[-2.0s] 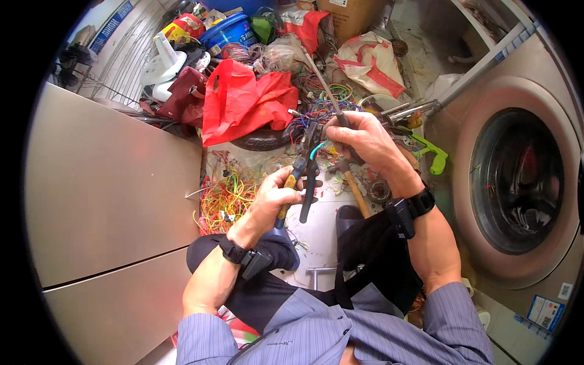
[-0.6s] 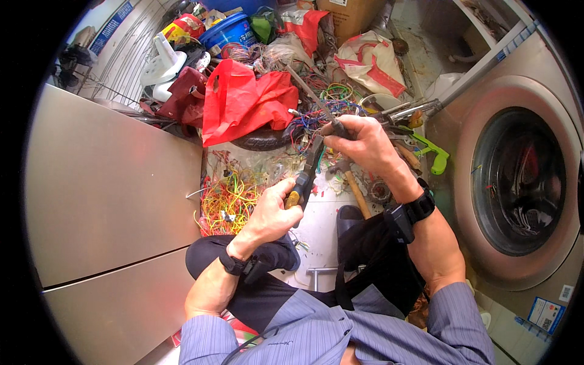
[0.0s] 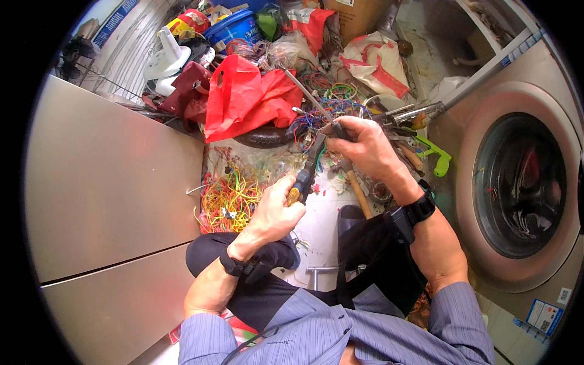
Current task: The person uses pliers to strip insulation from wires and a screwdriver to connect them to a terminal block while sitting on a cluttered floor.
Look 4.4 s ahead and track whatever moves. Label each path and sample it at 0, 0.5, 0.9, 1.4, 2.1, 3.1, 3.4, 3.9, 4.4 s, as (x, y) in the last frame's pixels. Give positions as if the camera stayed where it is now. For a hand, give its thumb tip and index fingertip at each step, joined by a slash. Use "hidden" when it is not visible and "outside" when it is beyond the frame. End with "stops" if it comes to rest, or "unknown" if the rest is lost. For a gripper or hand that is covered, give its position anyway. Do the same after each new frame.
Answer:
pliers with black and yellow handles: (304, 175) (305, 178) (307, 179) (311, 191) (293, 184) (340, 244) stops
long black-handled screwdriver: (324, 113) (328, 114) (328, 113) (319, 122) (341, 132) (448, 243) (432, 249) (432, 256) (429, 264)
short green wire with metal terminal: (320, 153) (323, 155) (321, 158) (319, 169) (293, 153) (353, 221) (355, 226) stops
left hand: (296, 205)/(305, 186) (298, 208)/(309, 188) (310, 202)/(312, 183) (323, 207)/(325, 198) (297, 178)/(314, 184) (345, 246)/(353, 255) (344, 252)/(351, 262) stops
right hand: (330, 144)/(329, 136) (332, 145)/(329, 137) (331, 145)/(326, 136) (325, 154)/(320, 147) (361, 152)/(354, 128) (489, 255)/(496, 260) (475, 256)/(476, 266) (470, 265)/(473, 277) (463, 275)/(468, 284)

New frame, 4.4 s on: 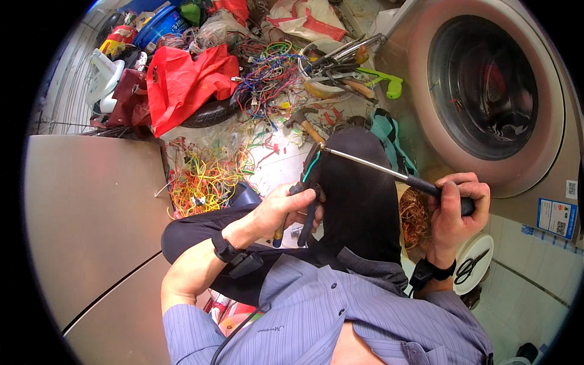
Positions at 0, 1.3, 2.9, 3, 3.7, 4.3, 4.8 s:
left hand: (311, 193)/(321, 201) (311, 192)/(323, 202) (319, 194)/(320, 206) (318, 193)/(321, 206) (320, 194)/(321, 205) (322, 198)/(319, 202) (316, 198)/(314, 188)
right hand: (446, 182)/(456, 190) (443, 180)/(454, 189) (454, 185)/(458, 192) (450, 189)/(455, 195) (445, 190)/(452, 195) stops

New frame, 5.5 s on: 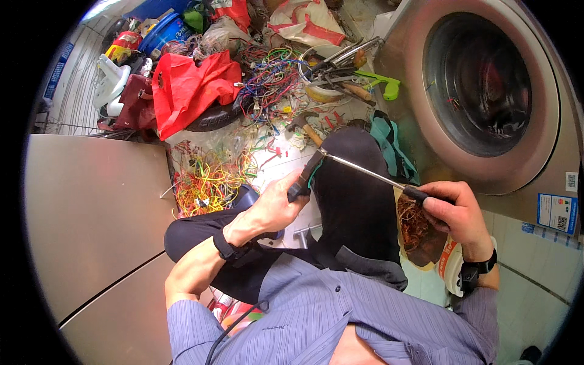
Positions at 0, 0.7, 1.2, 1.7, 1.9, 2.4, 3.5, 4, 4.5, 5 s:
pliers with black and yellow handles: (299, 186) (316, 207) (299, 196) (306, 196) (304, 197) (309, 199) (306, 207) (307, 210) (305, 204) (308, 202)
long black-handled screwdriver: (394, 184) (335, 175) (393, 189) (390, 196) (389, 199) (363, 149) (316, 135) (310, 136) (381, 190) (382, 198)
short green wire with metal terminal: (315, 169) (351, 204) (322, 176) (324, 171) (320, 170) (328, 182) (319, 185) (315, 189) (313, 177) (318, 178)
left hand: (306, 197)/(309, 185) (317, 217)/(324, 202) (314, 215)/(313, 207) (319, 213)/(319, 211) (319, 214)/(322, 211) (322, 220)/(322, 210) (316, 199)/(334, 215) (322, 205)/(331, 217) (318, 195)/(320, 201) (323, 194)/(323, 208)
right hand: (427, 205)/(413, 199) (383, 198)/(375, 174) (419, 213)/(411, 192) (415, 219)/(407, 198) (413, 223)/(406, 200) (368, 192)/(369, 188) (319, 184)/(324, 173) (318, 182)/(323, 173) (402, 211)/(399, 192) (404, 216)/(400, 199)

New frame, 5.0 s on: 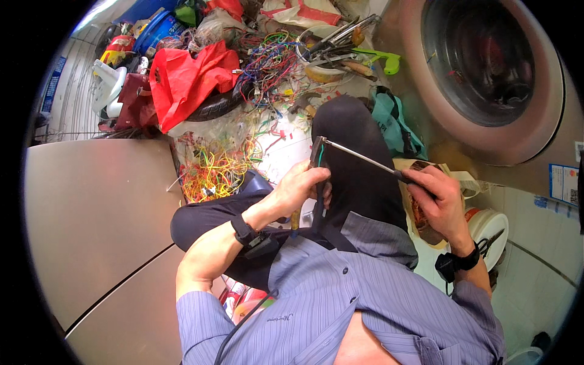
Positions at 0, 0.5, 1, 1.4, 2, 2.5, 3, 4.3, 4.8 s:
pliers with black and yellow handles: (312, 180) (312, 180) (314, 180) (312, 184) (313, 184) (315, 187) (308, 187) (310, 194) (312, 193)
long black-handled screwdriver: (389, 171) (386, 173) (392, 167) (397, 163) (393, 173) (355, 107) (302, 114) (306, 139) (304, 140)
short green wire with metal terminal: (321, 154) (320, 155) (328, 161) (328, 162) (326, 161) (330, 165) (322, 163) (314, 164) (319, 165)
left hand: (327, 171)/(329, 185) (326, 172)/(329, 184) (328, 178)/(325, 181) (328, 180)/(330, 189) (328, 180)/(330, 189) (331, 189)/(332, 198) (326, 183)/(336, 189) (324, 182)/(325, 187) (323, 195)/(324, 192)
right hand: (412, 188)/(407, 171) (408, 194)/(403, 176) (413, 187)/(405, 169) (426, 179)/(418, 165) (419, 190)/(413, 176) (366, 152)/(365, 143) (326, 148)/(324, 139) (319, 174)/(327, 163) (325, 169)/(323, 162)

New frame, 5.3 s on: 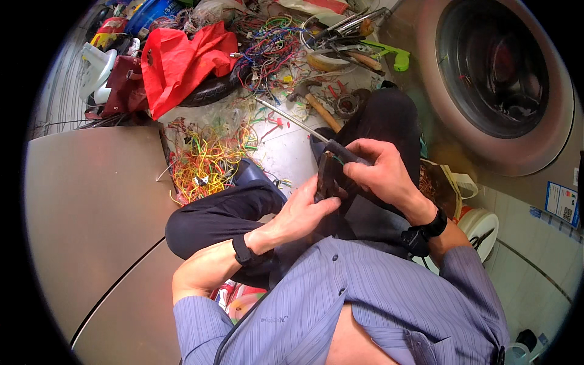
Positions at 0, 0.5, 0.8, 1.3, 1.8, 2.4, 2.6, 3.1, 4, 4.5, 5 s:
pliers with black and yellow handles: (323, 192) (325, 198) (325, 198) (322, 178) (320, 164) (316, 160) (316, 161) (318, 160) (324, 162) stops
long black-handled screwdriver: (319, 137) (325, 140) (324, 141) (369, 127) (409, 160) (420, 162) (424, 161) (428, 158) (434, 150) (433, 148) (433, 141)
short green wire with metal terminal: (339, 160) (345, 165) (345, 166) (356, 167) (350, 164) (344, 165) (345, 165) (348, 164) (354, 165) stops
left hand: (336, 201)/(341, 189) (346, 209)/(345, 191) (347, 202)/(342, 198) (336, 181)/(329, 173) (329, 163)/(328, 157) (318, 159)/(326, 150) (320, 161)/(331, 149) (324, 161)/(332, 150) (327, 162)/(329, 156) stops
right hand: (351, 168)/(344, 163) (354, 173)/(347, 168) (353, 175)/(347, 170) (396, 153)/(387, 146) (434, 175)/(428, 166) (443, 173)/(440, 161) (447, 171)/(445, 159) (451, 169)/(449, 157) (484, 130)/(481, 118) (475, 128)/(477, 122) (472, 118)/(472, 113)

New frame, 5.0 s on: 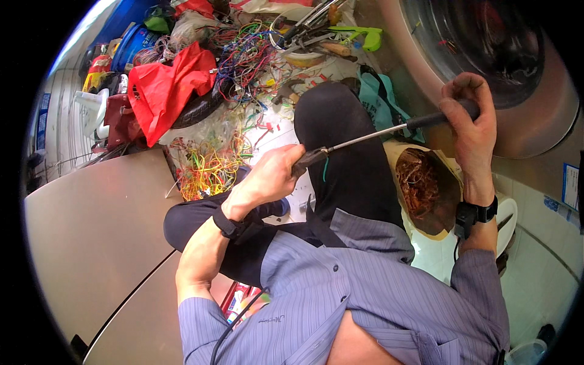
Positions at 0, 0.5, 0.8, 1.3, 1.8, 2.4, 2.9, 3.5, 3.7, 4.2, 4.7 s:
long black-handled screwdriver: (401, 127) (398, 116) (397, 115) (399, 115) (398, 112) (397, 117) (395, 116) (392, 113) (393, 112) (388, 107) (389, 106)
right hand: (448, 87)/(449, 82) (440, 84)/(439, 85) (438, 80)/(438, 84) (442, 81)/(436, 80) (437, 76)/(433, 77) (441, 85)/(429, 72) (434, 77)/(429, 76) (429, 73)/(424, 64) (428, 73)/(425, 58) (440, 60)/(425, 49) (431, 69)/(416, 49)

